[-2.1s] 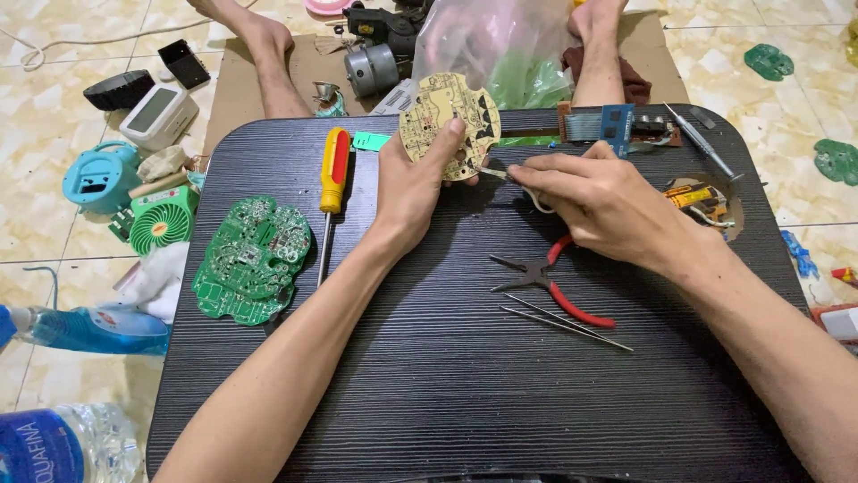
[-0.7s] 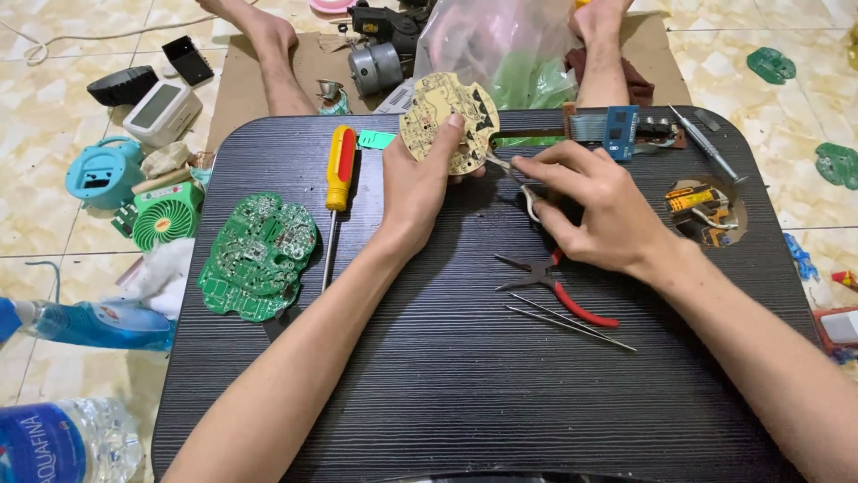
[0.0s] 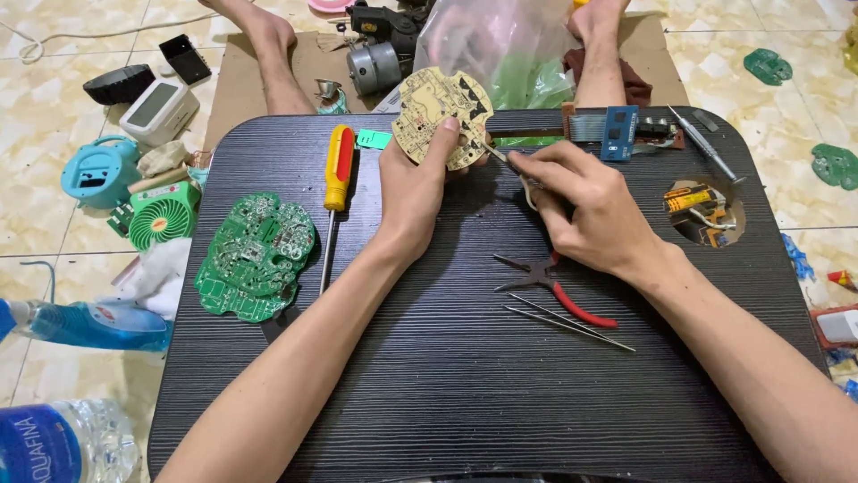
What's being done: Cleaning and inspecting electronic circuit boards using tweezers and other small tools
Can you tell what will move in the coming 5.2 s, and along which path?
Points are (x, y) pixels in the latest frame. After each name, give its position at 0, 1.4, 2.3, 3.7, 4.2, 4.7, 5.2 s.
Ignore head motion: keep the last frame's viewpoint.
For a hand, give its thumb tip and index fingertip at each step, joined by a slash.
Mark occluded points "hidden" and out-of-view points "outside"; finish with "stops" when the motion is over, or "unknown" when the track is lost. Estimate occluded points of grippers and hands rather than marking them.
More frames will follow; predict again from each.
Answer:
right hand: (534, 186)/(508, 161) (535, 191)/(507, 163) (541, 182)/(513, 156) (529, 204)/(508, 159) (530, 201)/(506, 163) (539, 195)/(509, 163) (537, 193)/(506, 167)

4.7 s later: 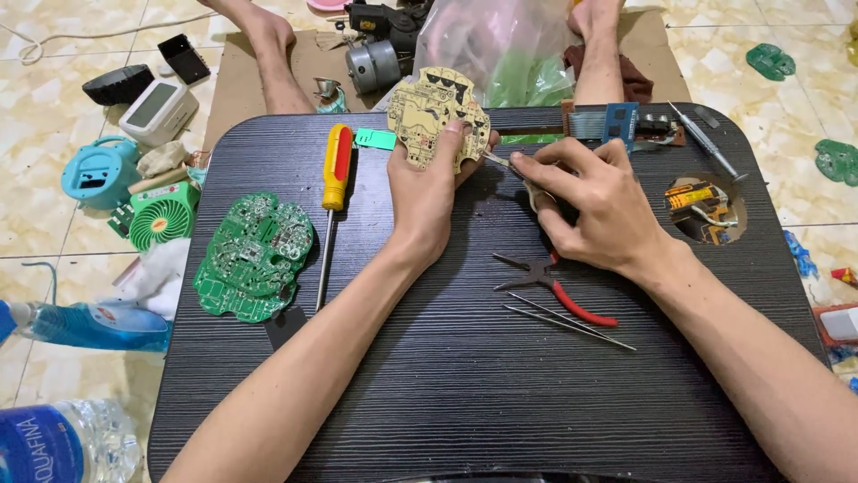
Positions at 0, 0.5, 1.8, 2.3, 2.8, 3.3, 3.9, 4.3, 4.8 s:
left hand: (458, 120)/(444, 121) (451, 124)/(441, 122) (462, 120)/(449, 132) stops
right hand: (540, 194)/(510, 161) (538, 191)/(507, 165) (548, 177)/(514, 158) (542, 177)/(516, 160) (543, 182)/(518, 172) (547, 174)/(525, 168) (552, 177)/(527, 167) (547, 171)/(518, 158) (539, 183)/(516, 160)

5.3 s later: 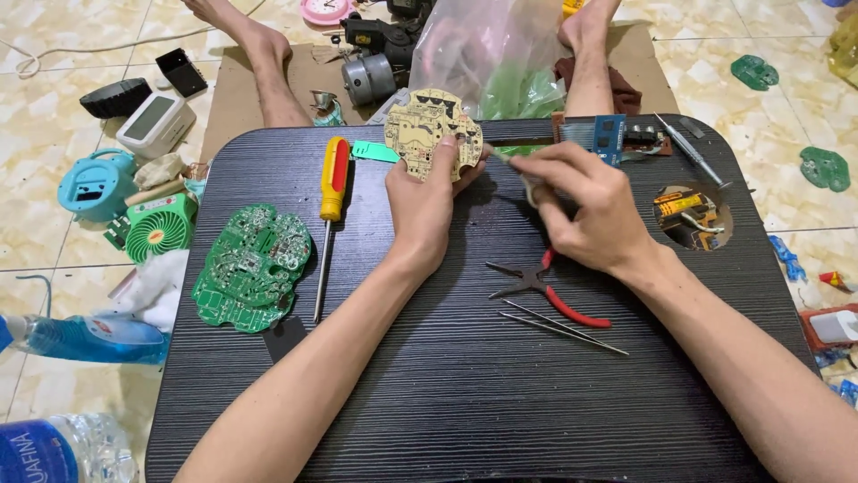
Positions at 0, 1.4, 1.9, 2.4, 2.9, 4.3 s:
right hand: (539, 182)/(512, 165) (540, 182)/(514, 166) (528, 200)/(511, 171) (526, 208)/(509, 177) stops

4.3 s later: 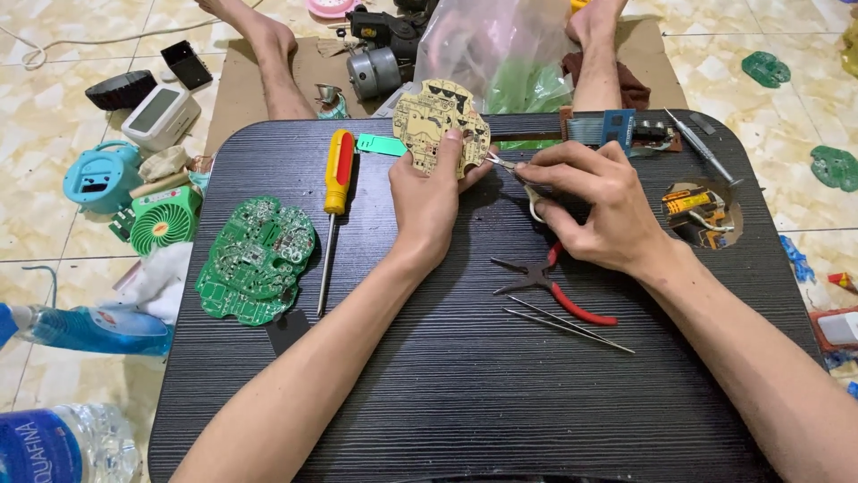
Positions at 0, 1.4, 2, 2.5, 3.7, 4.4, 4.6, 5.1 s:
round circuit board, beige on one side and green on the other: (441, 127) (439, 129) (434, 136) (439, 139) (443, 140) (442, 134) (441, 130) (460, 139)
small white-handled scissors: (526, 182) (521, 185) (518, 189) (516, 184) (512, 180) (524, 173) (538, 160) (536, 167)
left hand: (451, 134)/(448, 142) (456, 140)/(452, 149) (463, 140)/(469, 127) (455, 132)/(485, 132) (463, 144)/(480, 130) (460, 141)/(475, 130) (459, 134)/(458, 135) (475, 147)/(462, 147)
right hand: (535, 203)/(516, 175) (530, 203)/(511, 175) (524, 202)/(506, 173) (527, 196)/(507, 166) (522, 195)/(504, 174) (537, 185)/(517, 161) (553, 176)/(531, 149) (568, 186)/(542, 170)

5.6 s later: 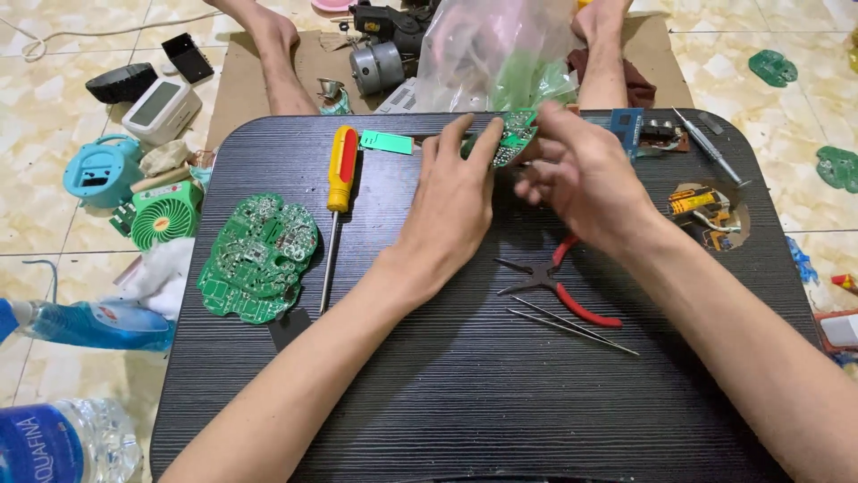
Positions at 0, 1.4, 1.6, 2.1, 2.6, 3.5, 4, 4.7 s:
round circuit board, beige on one side and green on the other: (503, 138) (400, 126) (403, 124) (437, 120) (459, 129) (454, 127) (453, 123) (478, 135)
metal tweezers: (572, 325) (572, 325) (572, 325) (572, 325) (572, 325) (531, 128) (556, 182) (510, 167)
red-handled pliers: (552, 278) (552, 278) (552, 278) (548, 269) (569, 260) (638, 250) stops
left hand: (483, 168)/(500, 116) (388, 126)/(369, 124) (391, 124)/(373, 123) (436, 108)/(397, 109) (445, 108)/(420, 100) (429, 104)/(410, 107) (458, 118)/(417, 103) (506, 157)/(485, 145)
right hand: (549, 100)/(520, 121) (503, 125)/(474, 112) (485, 184)/(453, 193) (530, 272)/(533, 255) (552, 267)/(553, 259) (532, 134)/(538, 123) (552, 194)/(552, 171) (506, 177)/(498, 157)

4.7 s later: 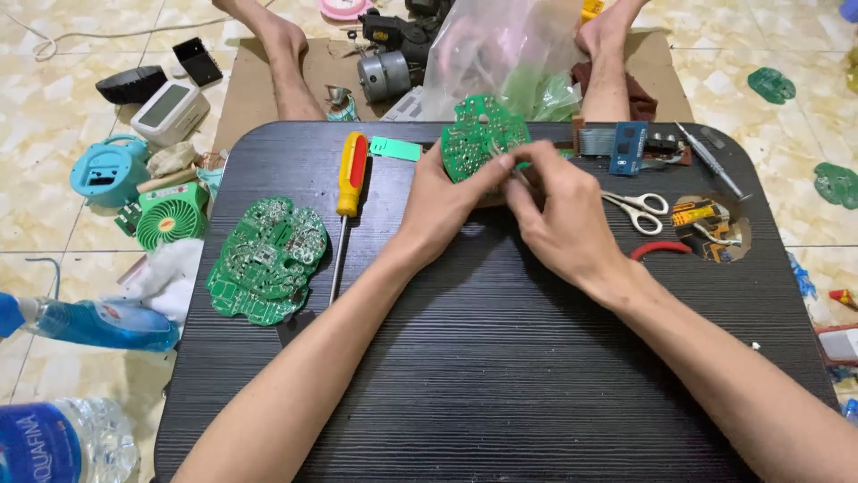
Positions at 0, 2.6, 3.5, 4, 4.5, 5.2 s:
round circuit board, beige on one side and green on the other: (485, 140) (482, 138) (472, 132) (454, 123) stops
metal tweezers: (516, 172) (506, 198) (504, 171) (521, 160) (513, 174) (513, 191)
left hand: (513, 163)/(492, 150) (503, 165)/(494, 158) (478, 131)/(469, 138) (436, 116)/(447, 127) (443, 113)/(453, 125) (452, 116)/(464, 128)
right hand: (512, 182)/(505, 162) outside (503, 188)/(509, 171) (530, 167)/(530, 165) (508, 179)/(506, 168) (506, 176)/(513, 186)

